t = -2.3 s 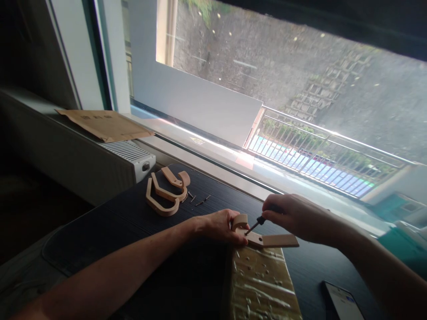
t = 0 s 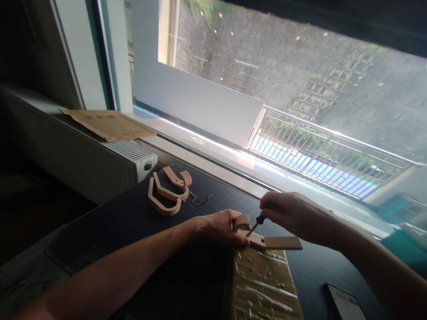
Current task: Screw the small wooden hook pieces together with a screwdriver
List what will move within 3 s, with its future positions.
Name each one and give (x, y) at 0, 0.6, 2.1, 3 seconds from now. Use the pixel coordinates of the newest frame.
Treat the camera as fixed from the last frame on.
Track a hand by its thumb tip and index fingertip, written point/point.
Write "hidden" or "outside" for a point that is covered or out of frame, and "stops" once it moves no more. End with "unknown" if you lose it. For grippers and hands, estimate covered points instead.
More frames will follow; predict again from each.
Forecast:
left hand: (248, 248)/(250, 234) (248, 248)/(249, 234) (248, 247)/(249, 234) (242, 241)/(242, 229)
right hand: (264, 213)/(263, 215) (263, 210)/(264, 213) (265, 203)/(268, 213) (270, 215)/(265, 214)

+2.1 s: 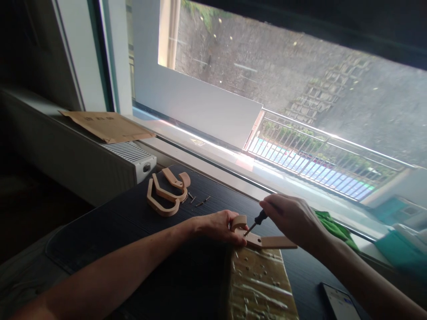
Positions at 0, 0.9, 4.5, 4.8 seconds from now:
black-handled screwdriver: (258, 220) (259, 224) (249, 216) (250, 213)
left hand: (245, 248)/(247, 235) (239, 242)/(240, 230) (251, 260)/(248, 241) unknown
right hand: (261, 205)/(265, 214) (266, 216)/(261, 215) (246, 210)/(246, 220) (248, 207)/(247, 218)

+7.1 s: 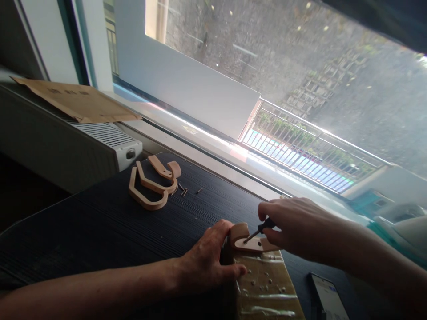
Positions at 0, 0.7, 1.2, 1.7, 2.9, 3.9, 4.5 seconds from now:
right hand: (270, 229)/(268, 231) (275, 231)/(267, 234) (271, 230)/(265, 231) (266, 225)/(267, 226) (263, 211)/(263, 216) (263, 217)/(262, 222) (263, 216)/(261, 221)

